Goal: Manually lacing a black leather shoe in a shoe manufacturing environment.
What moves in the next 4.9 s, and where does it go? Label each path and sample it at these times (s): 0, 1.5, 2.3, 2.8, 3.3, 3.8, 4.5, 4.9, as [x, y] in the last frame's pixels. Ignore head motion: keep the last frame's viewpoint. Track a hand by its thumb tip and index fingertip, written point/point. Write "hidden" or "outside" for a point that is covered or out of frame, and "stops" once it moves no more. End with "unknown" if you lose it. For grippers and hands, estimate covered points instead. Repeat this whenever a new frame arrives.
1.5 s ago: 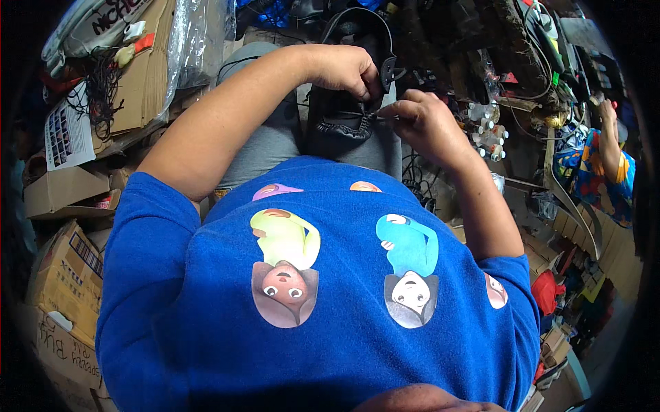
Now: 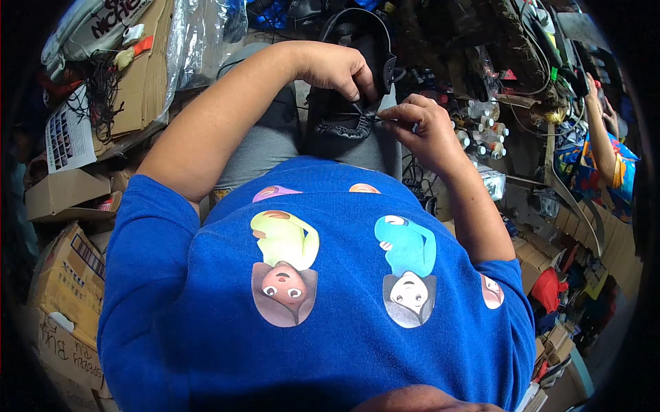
black lacing thread with needles: [375, 117] [376, 113] [377, 115] [377, 115] [376, 109] [378, 115] [377, 109] [363, 106]
left hand: [353, 102]/[371, 100] [353, 96]/[367, 98] [359, 95]/[374, 98] [365, 93]/[371, 93] [366, 104]/[378, 99] [362, 102]/[377, 101] [358, 108]/[375, 93] [351, 99]/[365, 82]
right hand: [392, 128]/[382, 115] [394, 122]/[384, 111] [392, 128]/[387, 117] [390, 126]/[385, 115] [397, 114]/[387, 105] [395, 126]/[389, 115] [393, 110]/[384, 105] [373, 110]/[371, 102]

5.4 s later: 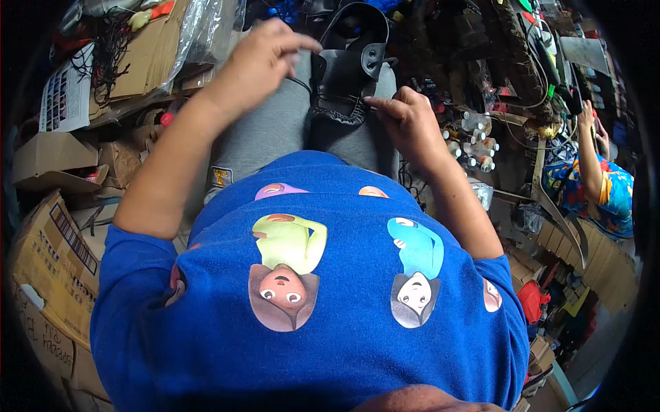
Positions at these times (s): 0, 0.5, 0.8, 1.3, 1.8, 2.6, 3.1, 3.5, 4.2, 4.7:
black lacing thread with needles: [335, 98] [344, 93] [351, 99] [350, 96] [356, 100] [356, 99] [359, 100] [367, 100] [376, 109] [376, 99]
left hand: [291, 62]/[313, 52] [313, 99]/[323, 92] [329, 100]/[341, 97] [322, 104]/[334, 97] [328, 99]/[340, 99] [328, 102]/[339, 95] [346, 108]/[344, 98] [329, 101]/[330, 96] [343, 103]/[346, 99] [343, 101]/[345, 99]
right hand: [383, 114]/[370, 102] [394, 121]/[375, 105] [397, 109]/[376, 98] [394, 118]/[375, 104] [393, 106]/[375, 99] [381, 112]/[371, 94] [369, 107]/[367, 99] [381, 102]/[385, 100] [393, 123]/[397, 118] [404, 83]/[405, 76]

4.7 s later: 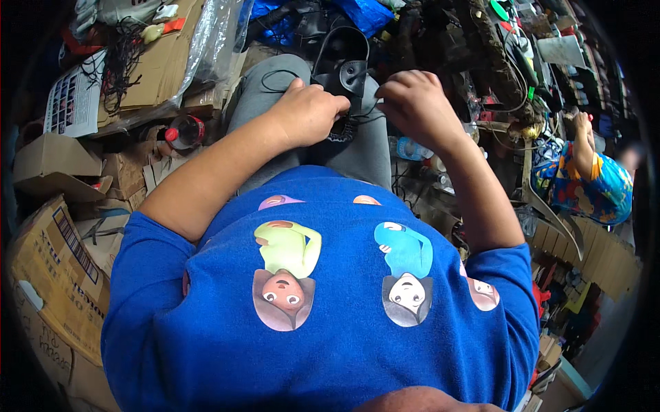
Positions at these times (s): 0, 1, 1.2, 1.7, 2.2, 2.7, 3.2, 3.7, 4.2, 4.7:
black lacing thread with needles: [363, 114] [337, 120] [327, 120] [331, 113] [328, 114] [336, 116] [363, 116] [359, 120] [355, 118] [350, 110]
left hand: [334, 118]/[335, 116] [289, 124]/[301, 121] [241, 132]/[256, 124] [240, 100]/[238, 100] [190, 123]/[188, 118] [276, 122]/[287, 91] [348, 109]/[344, 66] [345, 115]/[356, 109] [338, 116]/[357, 114] [336, 112]/[347, 102]
right hand: [389, 98]/[389, 92] [378, 122]/[373, 118] [396, 126]/[390, 120] [445, 88]/[439, 90] [441, 147]/[442, 139] [420, 133]/[417, 122] [375, 117]/[369, 110] [369, 129]/[364, 121] [374, 130]/[363, 126] [366, 121]/[363, 121]

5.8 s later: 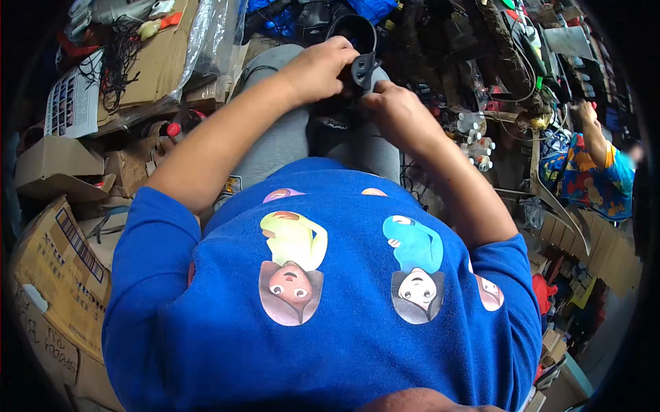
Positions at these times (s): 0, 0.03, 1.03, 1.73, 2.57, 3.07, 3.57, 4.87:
black lacing thread with needles: [355, 102] [353, 101] [350, 105] [343, 100] [340, 109] [213, 137] [265, 101] [366, 109]
left hand: [342, 93]/[358, 76] [341, 90]/[356, 68] [294, 88]/[290, 81] [222, 57]/[225, 49] [316, 112]/[317, 101] [90, 136]/[147, 94] unknown
right hand: [373, 112]/[367, 108] [370, 111]/[366, 107] [390, 118]/[400, 122] [445, 121]/[431, 118] outside [505, 386]/[465, 388] [372, 112]/[369, 106] [394, 123]/[380, 108]

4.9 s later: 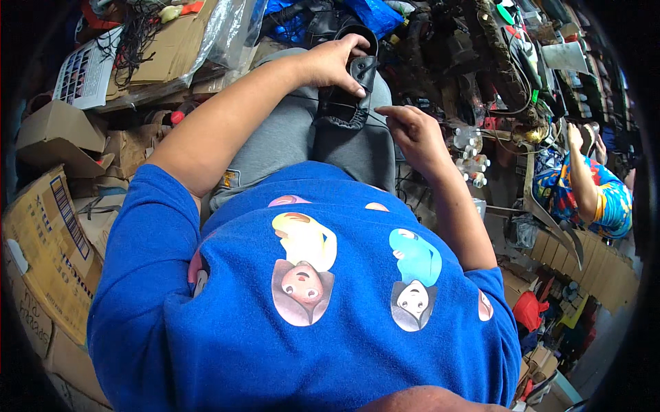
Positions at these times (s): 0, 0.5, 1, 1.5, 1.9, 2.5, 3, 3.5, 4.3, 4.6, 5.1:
black lacing thread with needles: [367, 112] [365, 112] [365, 109] [368, 108] [345, 108] [341, 109] [359, 110] stops
left hand: [357, 94]/[370, 51] [358, 98]/[368, 83] [352, 106]/[374, 90] [352, 104]/[371, 86] [317, 75]/[342, 67] [303, 109]/[308, 104] [336, 107]/[347, 104] [337, 106]/[346, 105] [337, 106]/[346, 105] [343, 106]/[351, 104] [336, 113]/[341, 103]
right hand: [394, 127]/[381, 112] [390, 123]/[378, 112] [391, 117]/[377, 107] [387, 118]/[375, 107] [380, 123]/[371, 111] [383, 130]/[370, 113] [391, 120]/[371, 109] [386, 119]/[370, 110] [385, 120]/[371, 109] [383, 120]/[369, 110] [375, 119]/[369, 104]

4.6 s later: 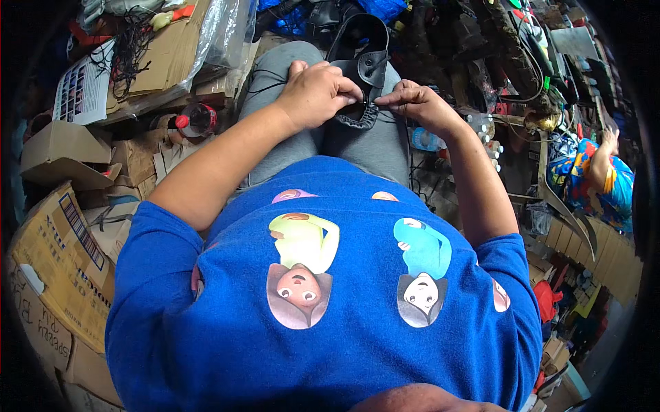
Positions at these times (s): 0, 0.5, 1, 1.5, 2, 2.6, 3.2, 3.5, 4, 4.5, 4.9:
black lacing thread with needles: [368, 103] [365, 101] [369, 106] [384, 109] [377, 104] [364, 97] [338, 98] [347, 101] [380, 102] [373, 104] [371, 104]
left hand: [349, 100]/[357, 97] [342, 107]/[347, 96] [354, 106]/[350, 100] [351, 101]/[353, 101] [348, 105]/[350, 101] [314, 92]/[316, 88] [163, 121]/[158, 118] [282, 103]/[289, 77] [360, 90]/[370, 55] [357, 99]/[370, 94] [351, 98]/[368, 100]
right hand: [391, 112]/[377, 102] [383, 111]/[376, 96] [376, 107]/[380, 105] [400, 121]/[402, 118] [391, 103]/[389, 97] [427, 67]/[419, 69] [478, 147]/[485, 143] [438, 121]/[434, 110] [393, 102]/[387, 96] [385, 115]/[377, 106] [388, 117]/[378, 112]

